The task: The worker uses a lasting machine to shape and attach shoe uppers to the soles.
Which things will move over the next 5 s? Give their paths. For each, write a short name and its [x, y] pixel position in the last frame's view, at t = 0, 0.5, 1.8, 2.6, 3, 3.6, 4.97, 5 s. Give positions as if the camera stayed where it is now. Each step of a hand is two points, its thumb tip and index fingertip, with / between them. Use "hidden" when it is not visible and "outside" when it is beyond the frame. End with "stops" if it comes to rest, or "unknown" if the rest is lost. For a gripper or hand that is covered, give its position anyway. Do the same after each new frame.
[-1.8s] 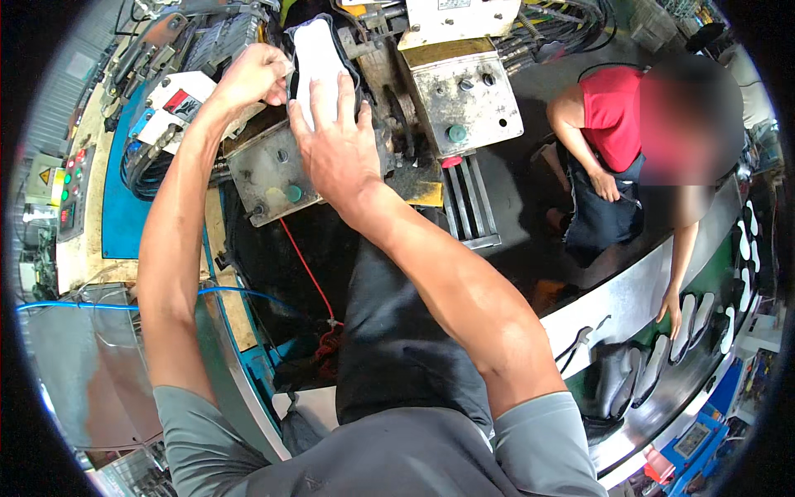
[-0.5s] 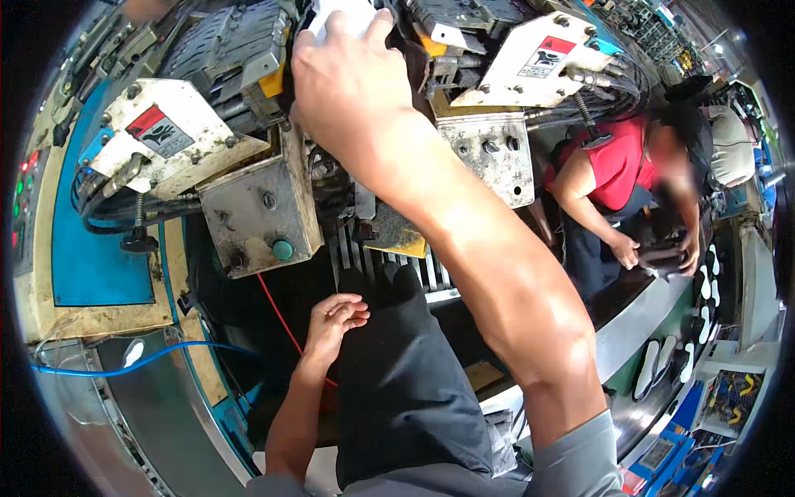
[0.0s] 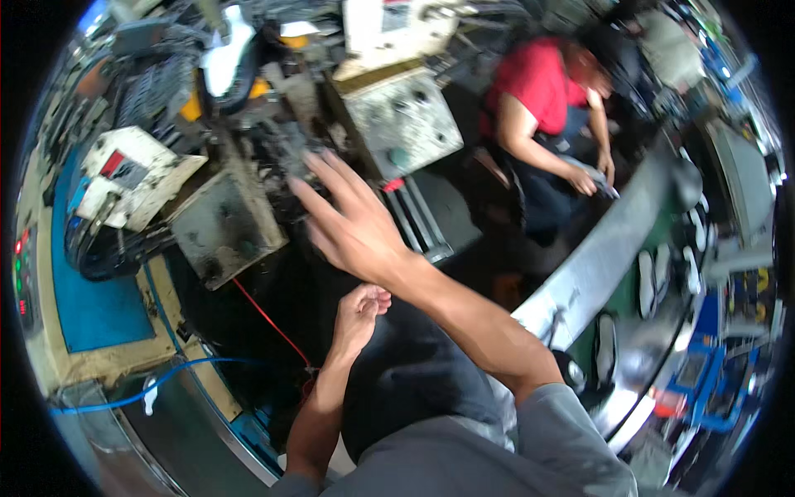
black shoe with white insole: [229, 60] [229, 60] [229, 60] hidden hidden hidden [281, 130] [273, 129]
black shoe with white insole: hidden [582, 404] [450, 336] [433, 360] [434, 364] [447, 372] [473, 271] [467, 258]
left hand: [377, 299]/[385, 290] [459, 330]/[465, 325] [476, 351]/[450, 303] [416, 327]/[426, 316] [429, 326]/[438, 315] [452, 335]/[460, 326] [248, 144]/[257, 132] [252, 136]/[259, 119]
right hand: [328, 221]/[311, 180] [540, 472]/[542, 474] [466, 389]/[478, 346] [445, 376]/[461, 335] [451, 348]/[449, 335] [452, 354]/[457, 336] [475, 367]/[480, 331] [471, 358]/[474, 319]

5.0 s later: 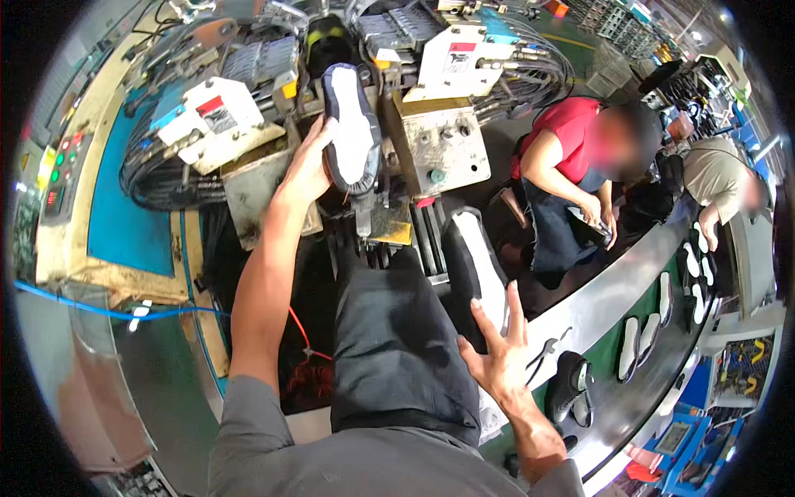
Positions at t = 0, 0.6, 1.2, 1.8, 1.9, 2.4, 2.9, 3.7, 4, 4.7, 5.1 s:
black shoe with white insole: [350, 127] [243, 233] [283, 250] [313, 207] [316, 208] [333, 256] [396, 316] [396, 326] [401, 326] [421, 349] [418, 344]
black shoe with white insole: [478, 276] [364, 110] [351, 107] hidden hidden hidden hidden hidden hidden hidden hidden
left hand: [335, 126]/[338, 116] [243, 313]/[240, 256] [300, 314]/[275, 257] [322, 271]/[295, 226] [322, 269]/[297, 225] [331, 289]/[305, 244] [375, 325]/[335, 273] [388, 334]/[352, 287] [384, 330]/[363, 291] [370, 332]/[374, 317] [367, 328]/[367, 318]
right hand: [465, 346]/[475, 309] [355, 167]/[350, 123] [332, 165]/[336, 119] [320, 126]/[329, 87] [321, 131]/[331, 92] [379, 284]/[375, 265] [417, 321]/[411, 310] [416, 320]/[407, 298] [407, 337]/[412, 302] [404, 351]/[415, 315] [390, 355]/[397, 309]

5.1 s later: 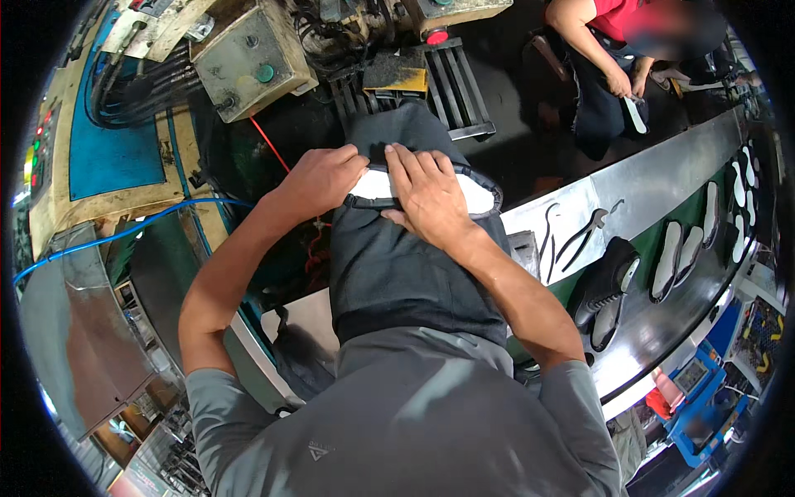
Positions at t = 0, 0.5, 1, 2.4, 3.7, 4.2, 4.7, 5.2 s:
black shoe with white insole: [416, 189] [404, 185] [389, 186] [131, 259] [131, 259] hidden hidden hidden
black shoe with white insole: hidden hidden hidden outside [264, 175] [154, 279] stops
black shoe with white insole: [583, 366] [583, 366] [583, 366] [583, 366] [583, 366] [583, 366] [583, 366] [562, 402]
left hand: [359, 179]/[360, 167] [368, 209]/[374, 159] [393, 212]/[364, 154] [215, 39]/[235, 31] [340, 217]/[288, 166] [196, 259]/[185, 261] [352, 137]/[360, 126] [440, 158]/[449, 145]
right hand: [392, 214]/[394, 149] [434, 217]/[436, 156] [421, 218]/[449, 171] [425, 171]/[423, 191] [390, 78]/[373, 53] [513, 192]/[506, 176] [572, 400]/[568, 402] [537, 376]/[536, 383]

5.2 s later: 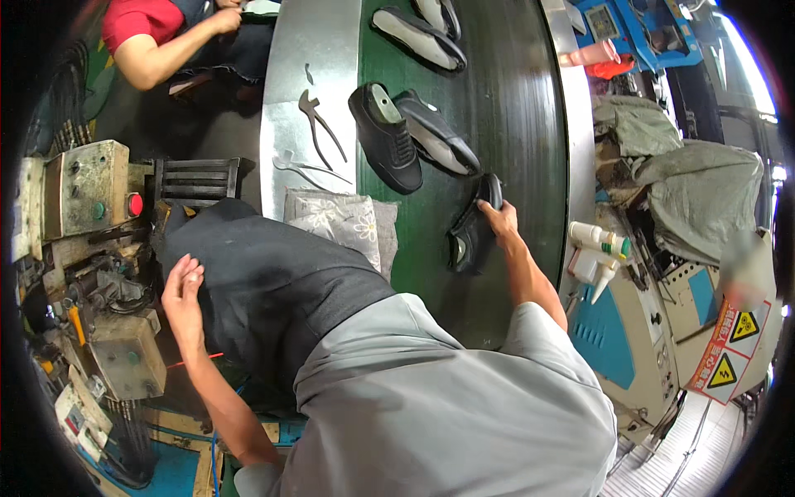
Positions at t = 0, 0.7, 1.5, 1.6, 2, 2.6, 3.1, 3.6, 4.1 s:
black shoe with white insole: [475, 224] [220, 238] [232, 298] [231, 300] [233, 301] [241, 296] [246, 294] [241, 285] [232, 273]
left hand: [191, 274]/[187, 258] [218, 257]/[188, 224] [169, 298]/[168, 286] [167, 302]/[166, 290] [167, 295]/[167, 295] [183, 289]/[177, 270] [182, 282]/[182, 266] [259, 310]/[226, 285] [180, 272]/[173, 259]
right hand: [478, 204]/[492, 203] [249, 268]/[242, 206] [180, 269]/[175, 257] [177, 270]/[172, 261] [171, 279]/[176, 263] [201, 291]/[185, 255] [231, 293]/[219, 252] [287, 303]/[238, 278] [298, 306]/[253, 310]

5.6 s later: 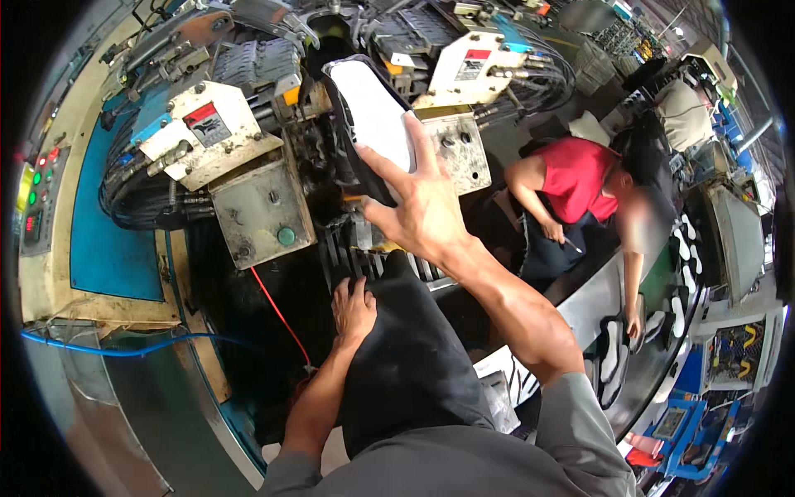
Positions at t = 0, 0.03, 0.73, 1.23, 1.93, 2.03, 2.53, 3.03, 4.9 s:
black shoe with white insole: [370, 124] [367, 121] [348, 126] [342, 90] [331, 35] [341, 30] hidden hidden hidden
black shoe with white insole: [566, 437] [566, 437] [566, 437] [566, 437] [566, 437] [566, 437] [566, 437] [552, 440] [488, 424]
left hand: [370, 292]/[363, 273] [371, 292]/[363, 273] [373, 269]/[371, 256] [371, 274]/[371, 262] [382, 272]/[383, 256] [379, 275]/[380, 259] [418, 298]/[426, 289] [457, 339]/[465, 336] [440, 336]/[431, 337]
right hand: [378, 207]/[364, 151] [373, 200]/[359, 145] [336, 202]/[336, 148] [326, 161]/[328, 112] [306, 100]/[314, 76] [303, 93]/[311, 71] [538, 399]/[549, 388] [505, 457]/[533, 448] [465, 338]/[469, 339]

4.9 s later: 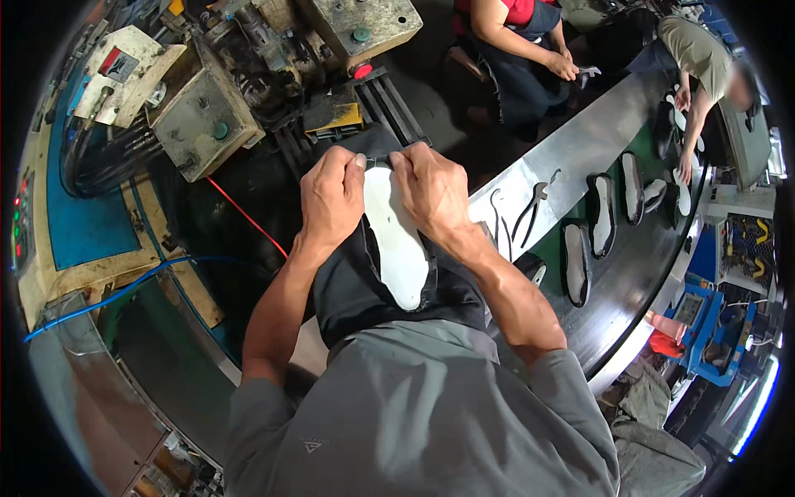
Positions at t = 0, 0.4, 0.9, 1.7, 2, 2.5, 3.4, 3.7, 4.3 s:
black shoe with white insole: hidden hidden hidden [238, 25] [238, 25] [238, 25] [198, 69] [227, 187] [290, 210]
black shoe with white insole: [396, 234] [398, 236] [400, 235] [411, 207] [403, 215] [396, 217] outside outside [269, 36]
left hand: [363, 161]/[355, 166] [374, 180]/[378, 157] [378, 174]/[388, 157] [381, 202]/[364, 178] [366, 164]/[368, 151] [358, 159]/[366, 155] [154, 109]/[208, 77] [197, 213]/[234, 184] [274, 215]/[279, 206]
right hand: [397, 160]/[405, 163] [381, 212]/[397, 165] [389, 208]/[405, 164] [418, 277]/[407, 232] [417, 288]/[400, 253] [415, 288]/[395, 258] [274, 59]/[256, 12] [248, 56]/[231, 18] [290, 99]/[302, 77]

